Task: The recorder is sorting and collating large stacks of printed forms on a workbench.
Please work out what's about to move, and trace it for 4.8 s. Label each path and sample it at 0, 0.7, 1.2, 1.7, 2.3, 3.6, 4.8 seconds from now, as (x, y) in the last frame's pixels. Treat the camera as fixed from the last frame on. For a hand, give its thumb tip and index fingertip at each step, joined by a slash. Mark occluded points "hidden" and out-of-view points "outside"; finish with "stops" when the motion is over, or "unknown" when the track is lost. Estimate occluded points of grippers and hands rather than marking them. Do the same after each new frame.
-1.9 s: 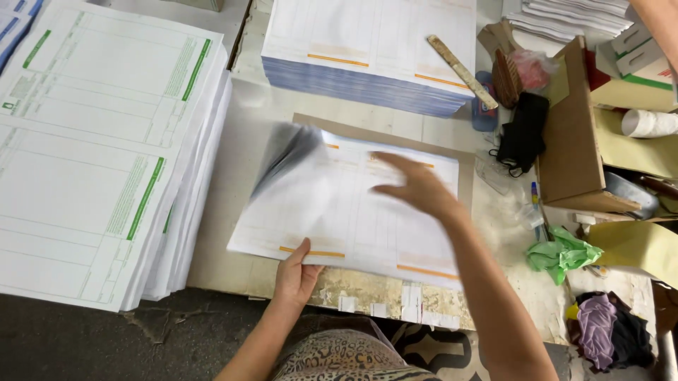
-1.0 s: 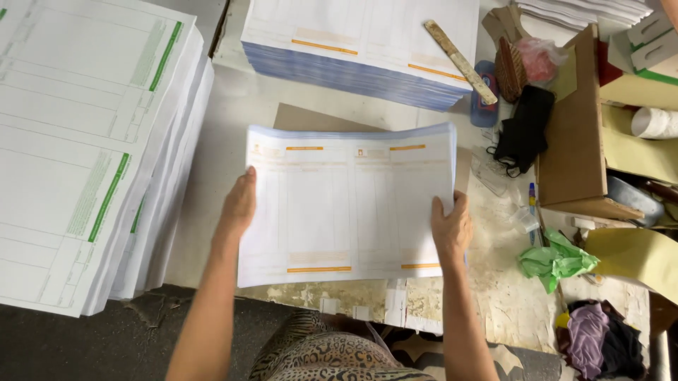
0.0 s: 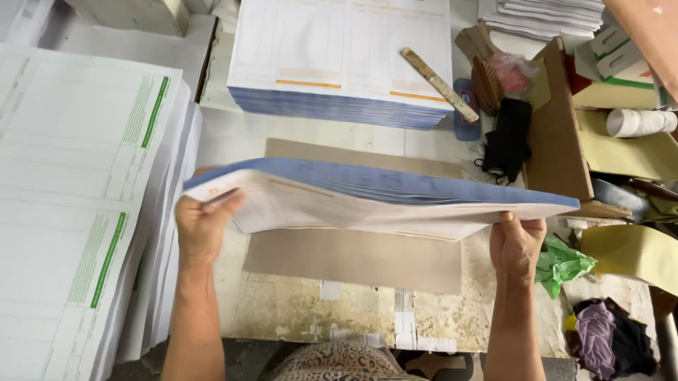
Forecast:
batch of orange-printed forms: (371, 199) (362, 193) (363, 189) (330, 239) (347, 240) (356, 215) (360, 234)
left hand: (245, 199)/(228, 169) (239, 188)/(230, 172) (247, 187)/(244, 180) (289, 200)/(287, 175) (282, 223)/(273, 206) (234, 232)/(196, 178) (281, 210)/(288, 206)
right hand: (506, 215)/(516, 199) (475, 207)/(482, 193) (466, 203)/(470, 190) (414, 264)/(385, 249) (420, 243)/(431, 225) (471, 243)/(493, 199) (444, 235)/(446, 227)

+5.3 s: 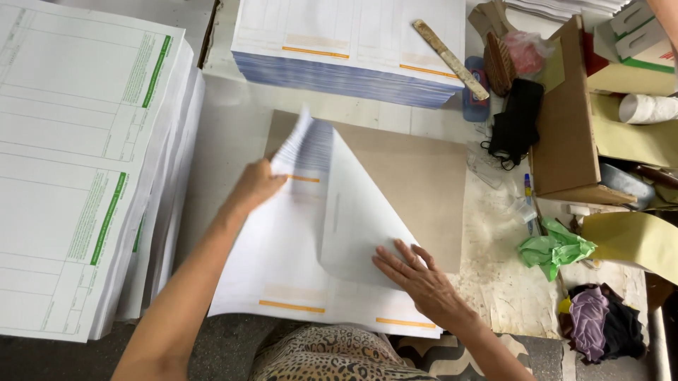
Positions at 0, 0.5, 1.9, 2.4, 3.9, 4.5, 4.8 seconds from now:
batch of orange-printed forms: (323, 233) (349, 233) (351, 188) (348, 189) outside outside outside
left hand: (287, 183)/(285, 167) (277, 219)/(265, 191) (215, 199)/(195, 161) (220, 181)/(206, 157) outside outside outside
right hand: (417, 269)/(376, 258) (430, 232)/(435, 218) (497, 225)/(509, 209) (475, 212)/(486, 199) outside (442, 10)/(447, 7) (446, 11)/(449, 7)

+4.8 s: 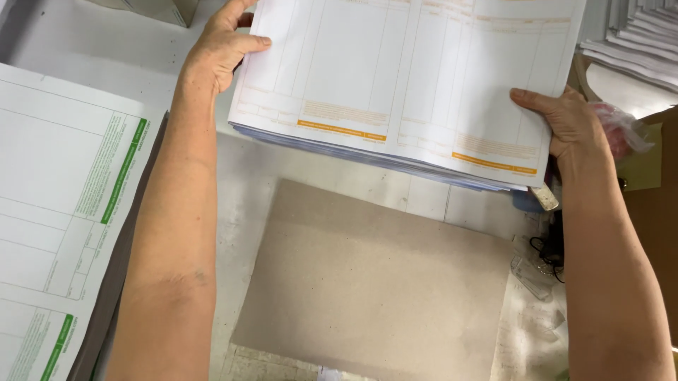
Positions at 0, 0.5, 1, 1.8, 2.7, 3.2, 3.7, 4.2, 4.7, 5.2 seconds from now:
batch of orange-printed forms: (403, 72) (403, 69) (399, 68) (384, 63) (388, 69) stops
worn flat wooden stick: (543, 197) (543, 197) (543, 197) hidden (503, 153) (482, 184) stops
brown cardboard sheet: (376, 286) (376, 286) (376, 286) (376, 286) (376, 286) (376, 286) (374, 273) (385, 278) (378, 299) (272, 299)
left hand: (267, 44)/outside (258, 52)/(241, 13) (260, 60)/(265, 19) (274, 49)/(252, 11) (268, 39)/(238, 6) (256, 219)/(233, 187) (280, 291)/(276, 264) outside outside outside
right hand: (515, 95)/(518, 82) (518, 94)/(521, 80) (506, 94)/(518, 81) (515, 115)/(545, 85) (562, 199)/(526, 213) (476, 334)/(502, 323) (456, 376)/(469, 358) outside outside outside

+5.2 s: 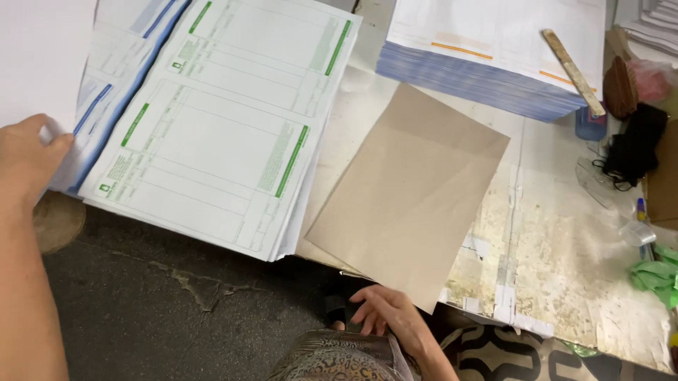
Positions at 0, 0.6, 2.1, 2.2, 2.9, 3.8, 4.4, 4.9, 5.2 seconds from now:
worn flat wooden stick: (573, 72) (573, 72) (573, 72) (573, 72) (573, 72) (573, 72) (573, 72) (573, 72) (588, 73)
blank white paper sheet: (40, 66) (37, 65) (94, 54) (214, 21) (535, 0) (484, 25) (481, 24) stops
left hand: (69, 141)/(54, 140) (89, 141)/(67, 132) (129, 46)/(120, 22) (233, 15)/outside (514, 16)/outside (384, 59)/(387, 39) stops
right hand: (372, 291)/(360, 300) (383, 287)/(388, 257) (374, 243)/(388, 198) (371, 223)/(407, 154) (667, 19)/outside (551, 99)/(581, 60) (542, 113)/(555, 75) (541, 114)/(555, 77) (543, 108)/(552, 75)

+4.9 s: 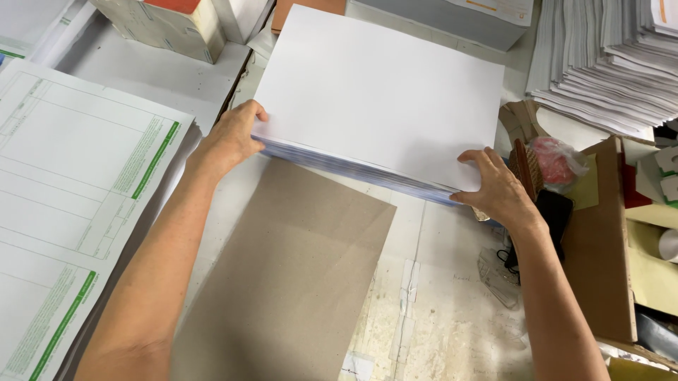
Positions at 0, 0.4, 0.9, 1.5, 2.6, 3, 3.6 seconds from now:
worn flat wooden stick: (480, 214) (491, 207) (507, 197) (527, 184) (446, 173) stops
black face mask: (513, 254) (513, 254) (513, 254) (513, 254) (515, 249) (429, 317) (416, 322)
left hand: (263, 147)/(263, 121) (261, 142)/(264, 118) (267, 144)/(273, 119) (280, 161)/(271, 118) (320, 191)/(320, 166) (401, 309)/(407, 290) (396, 308)/(405, 282)
right hand: (450, 203)/(464, 158) (450, 198)/(458, 159) (451, 194)/(460, 166) (524, 219)/(498, 229) (505, 252)/(512, 261) (445, 313)/(454, 313) (448, 319)/(451, 312)

